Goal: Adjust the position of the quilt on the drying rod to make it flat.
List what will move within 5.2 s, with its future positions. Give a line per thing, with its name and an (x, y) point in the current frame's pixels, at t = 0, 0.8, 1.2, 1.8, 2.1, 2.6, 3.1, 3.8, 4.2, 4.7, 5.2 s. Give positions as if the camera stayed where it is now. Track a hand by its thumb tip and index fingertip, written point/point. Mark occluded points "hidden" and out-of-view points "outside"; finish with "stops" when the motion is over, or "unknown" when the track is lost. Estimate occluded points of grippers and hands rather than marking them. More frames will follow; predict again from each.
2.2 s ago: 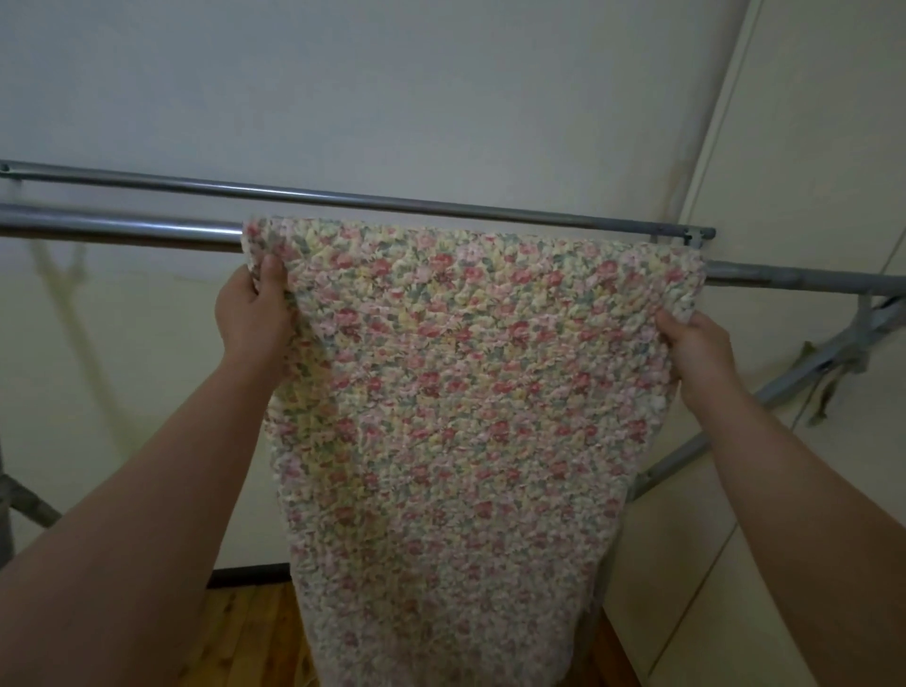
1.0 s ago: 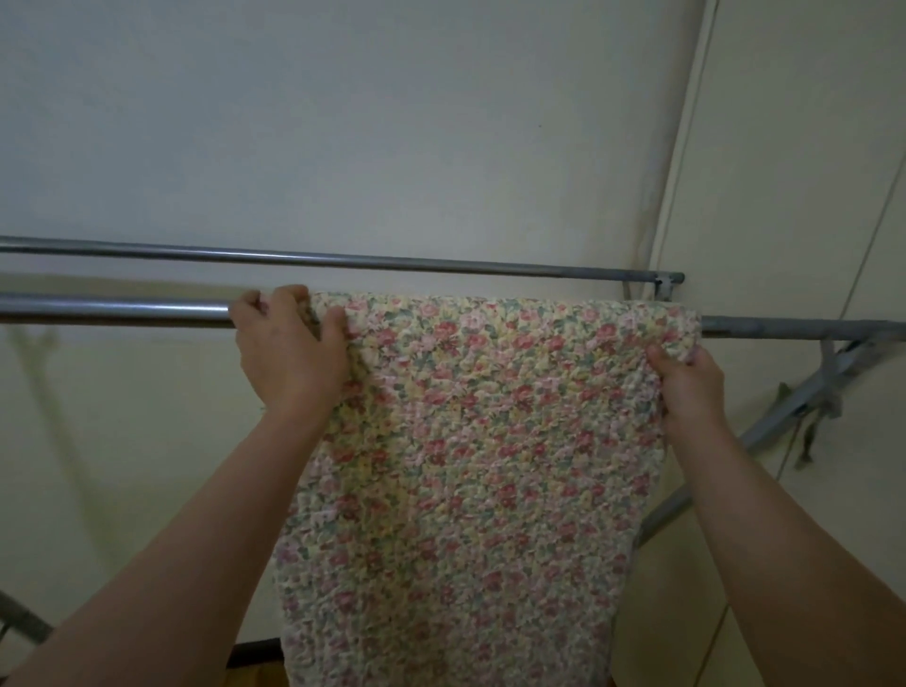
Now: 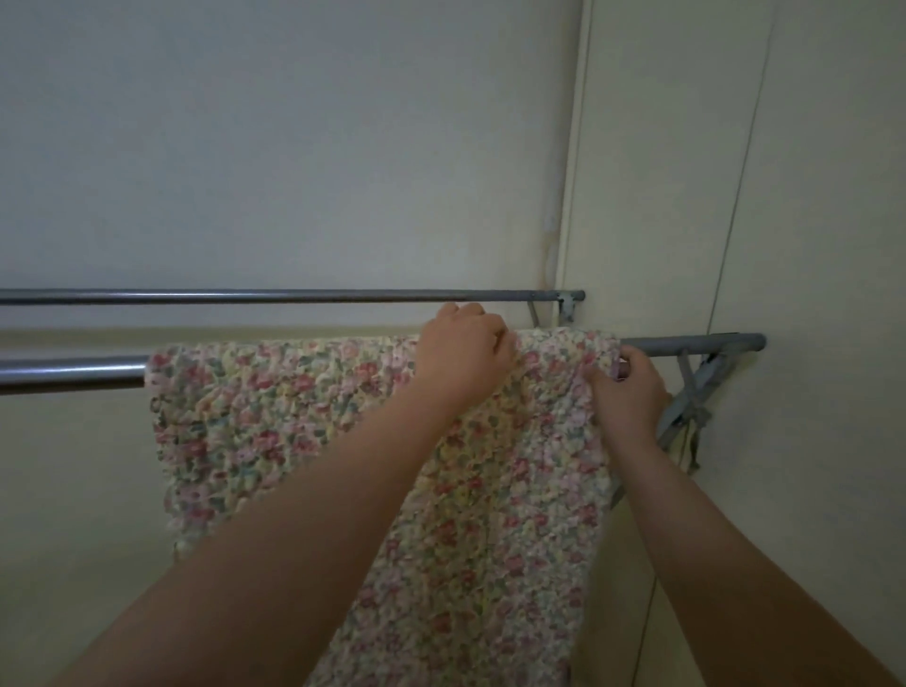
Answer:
floral patchwork quilt: (425, 510) (458, 487) (469, 489) (444, 486) (425, 488) (406, 491) (398, 494) (374, 500) (369, 513) (343, 513) (328, 513)
left hand: (512, 324)/(497, 335) (564, 337)/(584, 306) (588, 341)/(590, 329) (546, 360)/(537, 328) (502, 365)/(499, 327) (463, 366)/(461, 327) (460, 368)/(455, 326) (381, 369)/(388, 324) (307, 376)/(321, 326) (308, 372)/(329, 327) (281, 372)/(306, 326)
right hand: (587, 361)/(598, 355) (594, 346)/(592, 317) (573, 368)/(596, 336) (577, 369)/(583, 347) (578, 369)/(582, 346) (561, 371)/(558, 348) (485, 374)/(481, 346) (485, 371)/(483, 344) (485, 372)/(485, 344) (352, 371)/(371, 345) (339, 356)/(372, 344)

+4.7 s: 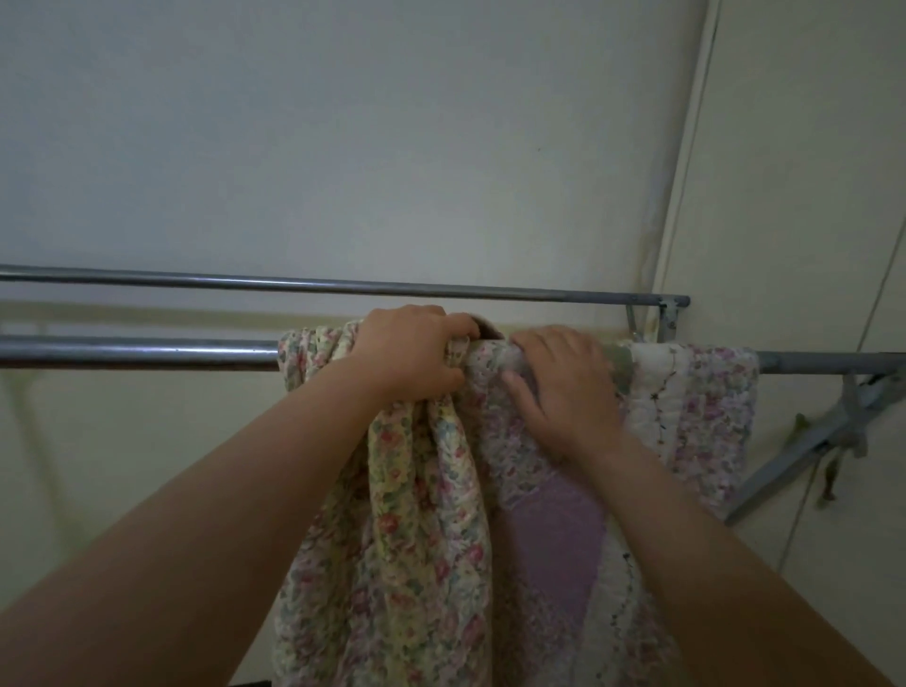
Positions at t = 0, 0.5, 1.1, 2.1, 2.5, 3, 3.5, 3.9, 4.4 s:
floral patchwork quilt: (495, 510) (481, 508) (451, 516) (396, 512) (398, 509) (402, 507) (348, 512) (315, 518) (272, 524)
left hand: (463, 367)/(481, 323) (439, 365)/(459, 320) (380, 370)/(403, 324) (342, 356)/(349, 314) (340, 354)/(362, 317) (292, 354)/(316, 314) (190, 348)/(219, 308) (144, 346)/(181, 302) (74, 333)/(111, 289)
right hand: (506, 368)/(517, 343) (495, 353)/(515, 342) (493, 353)/(518, 340) (364, 332)/(373, 347) (362, 328)/(378, 351) (363, 329)/(381, 351) (372, 328)/(387, 351) (376, 325)/(394, 349) (367, 325)/(395, 351)

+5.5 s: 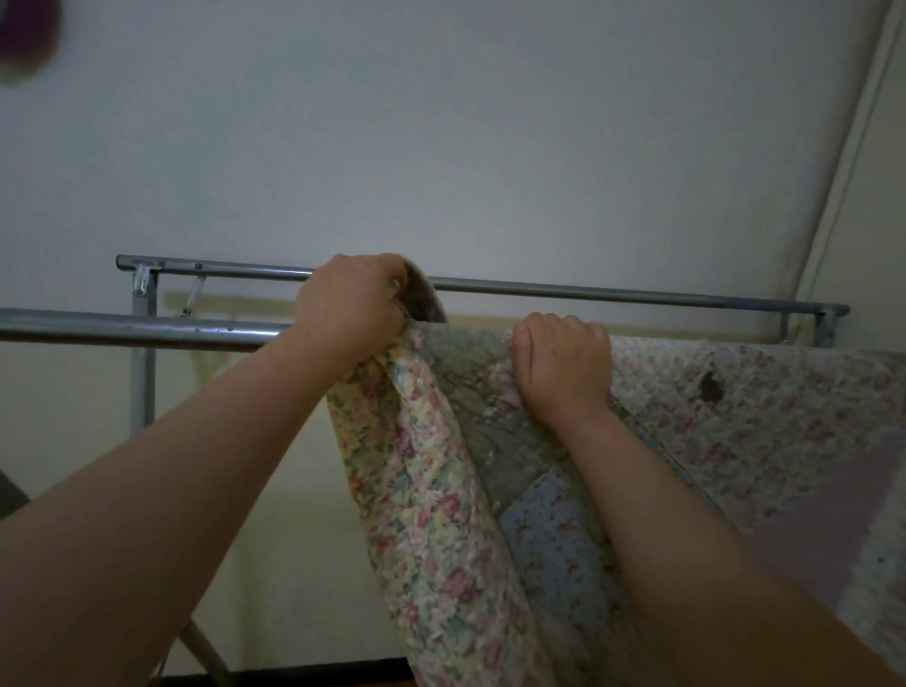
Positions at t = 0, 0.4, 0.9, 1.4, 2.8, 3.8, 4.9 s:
floral patchwork quilt: (580, 510) (576, 501) (604, 473) (541, 471) (478, 486) (272, 506) (196, 522)
left hand: (382, 297)/(405, 275) (378, 309)/(405, 287) (386, 304)/(397, 293) (316, 294)/(320, 292) (181, 289)/(193, 295) (125, 377)/(143, 351) (170, 447)/(137, 476)
right hand: (525, 322)/(532, 345) (527, 323)/(535, 347) (415, 317)/(431, 324) (402, 306)/(420, 341) (255, 299)/(294, 323) (271, 313)/(288, 328) (118, 492)/(113, 480)

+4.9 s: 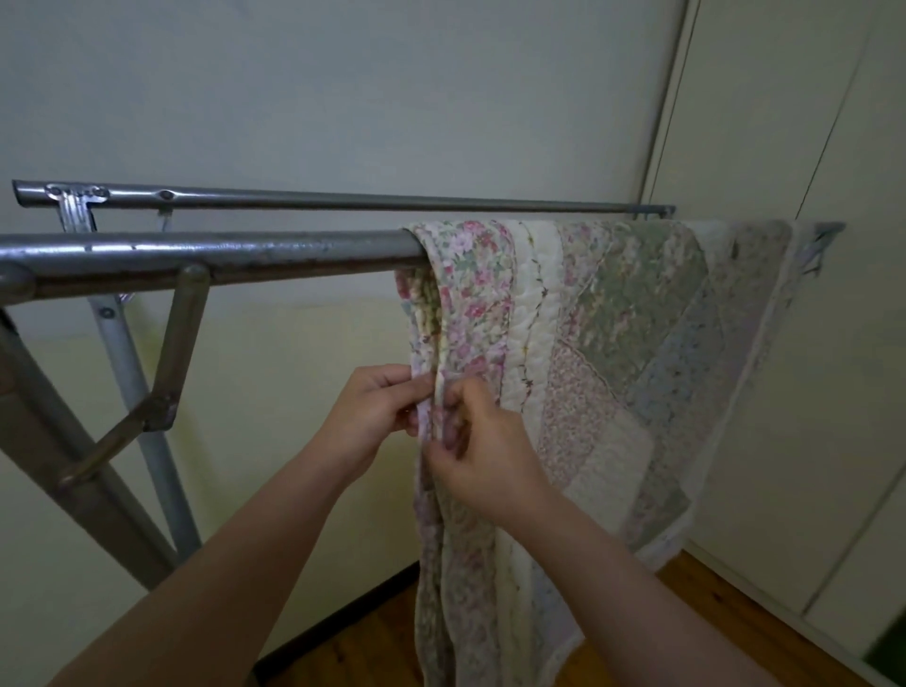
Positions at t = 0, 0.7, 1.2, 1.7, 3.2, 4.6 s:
floral patchwork quilt: (602, 397) (595, 398) (585, 401) (567, 408) (559, 422) (553, 425)
left hand: (432, 377)/(438, 407) (434, 319)/(417, 360) (434, 415)/(411, 451) (419, 419)/(430, 442) (409, 360)/(431, 370) (370, 302)/(398, 311)
right hand: (424, 429)/(442, 411) (432, 462)/(425, 413) (428, 441)/(444, 456) (408, 432)/(425, 458) (370, 501)/(384, 524) (381, 363)/(396, 381)

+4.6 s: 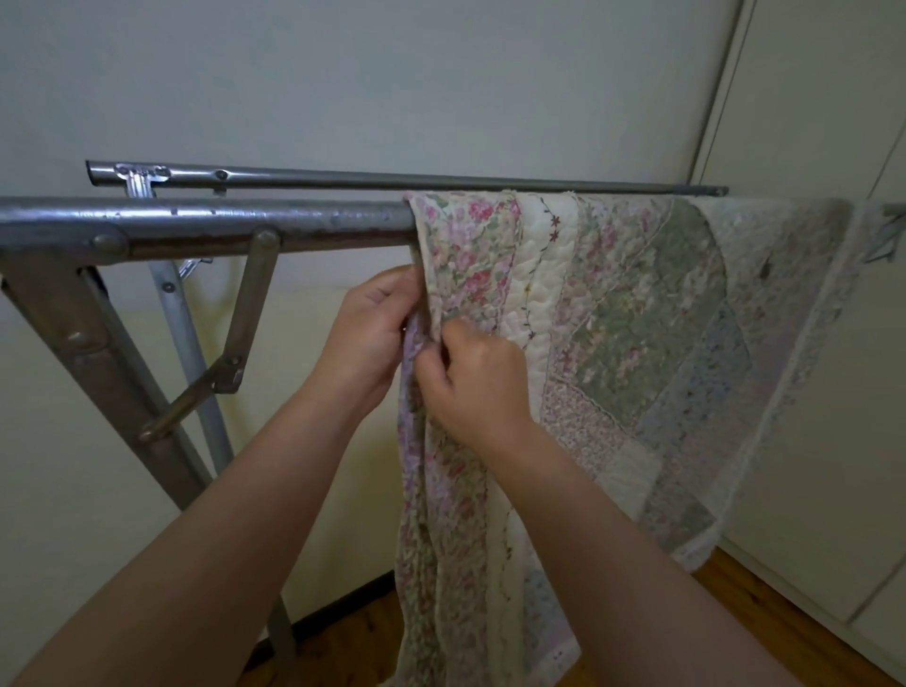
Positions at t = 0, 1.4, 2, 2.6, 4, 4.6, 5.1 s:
floral patchwork quilt: (609, 404) (671, 374) (707, 368) (721, 340) (822, 291) (865, 287) (872, 294)
left hand: (424, 276)/(453, 285) (589, 242)/(550, 199) (680, 232)/(646, 196) (754, 205)/(708, 206) (841, 218)/(829, 195) (869, 235)/(856, 215) (860, 247)/(845, 245)
right hand: (434, 337)/(448, 355) (609, 260)/(623, 197) (695, 251)/(707, 197) (737, 236)/(733, 200) (852, 223)/(856, 207) (838, 248)/(837, 247) (808, 260)/(831, 254)

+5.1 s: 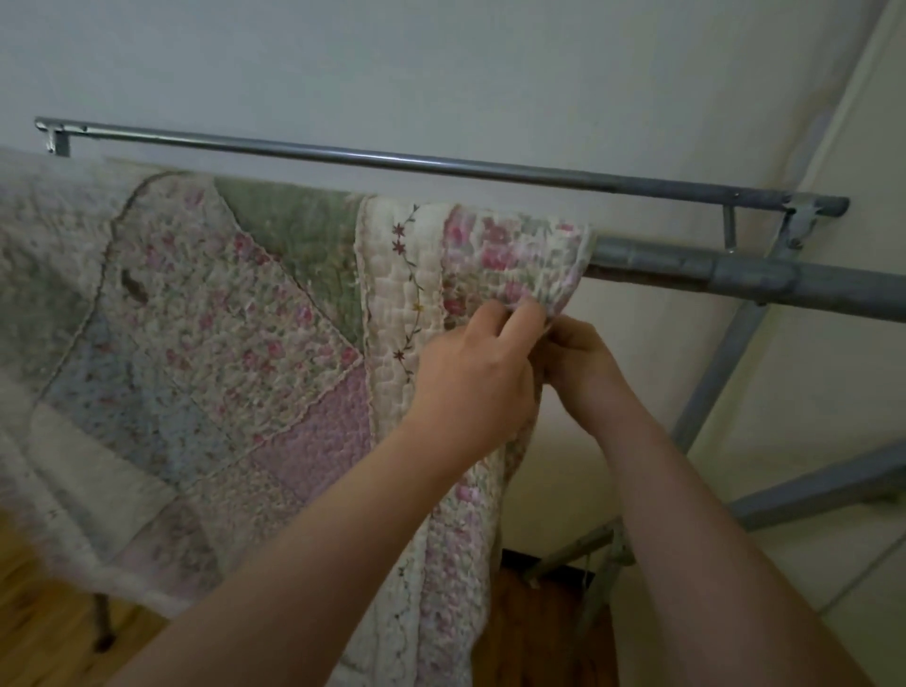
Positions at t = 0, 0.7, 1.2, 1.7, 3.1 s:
floral patchwork quilt: (241, 397) (234, 413) (222, 427) (232, 445) (137, 362)
left hand: (509, 336)/(518, 324) (535, 335)/(538, 331) (555, 366)/(555, 380) (533, 330)/(515, 335) (147, 199)/(141, 165)
right hand: (510, 340)/(497, 336) (527, 422)/(503, 437) (541, 435)/(523, 443) (553, 370)/(537, 373) (243, 195)/(287, 176)

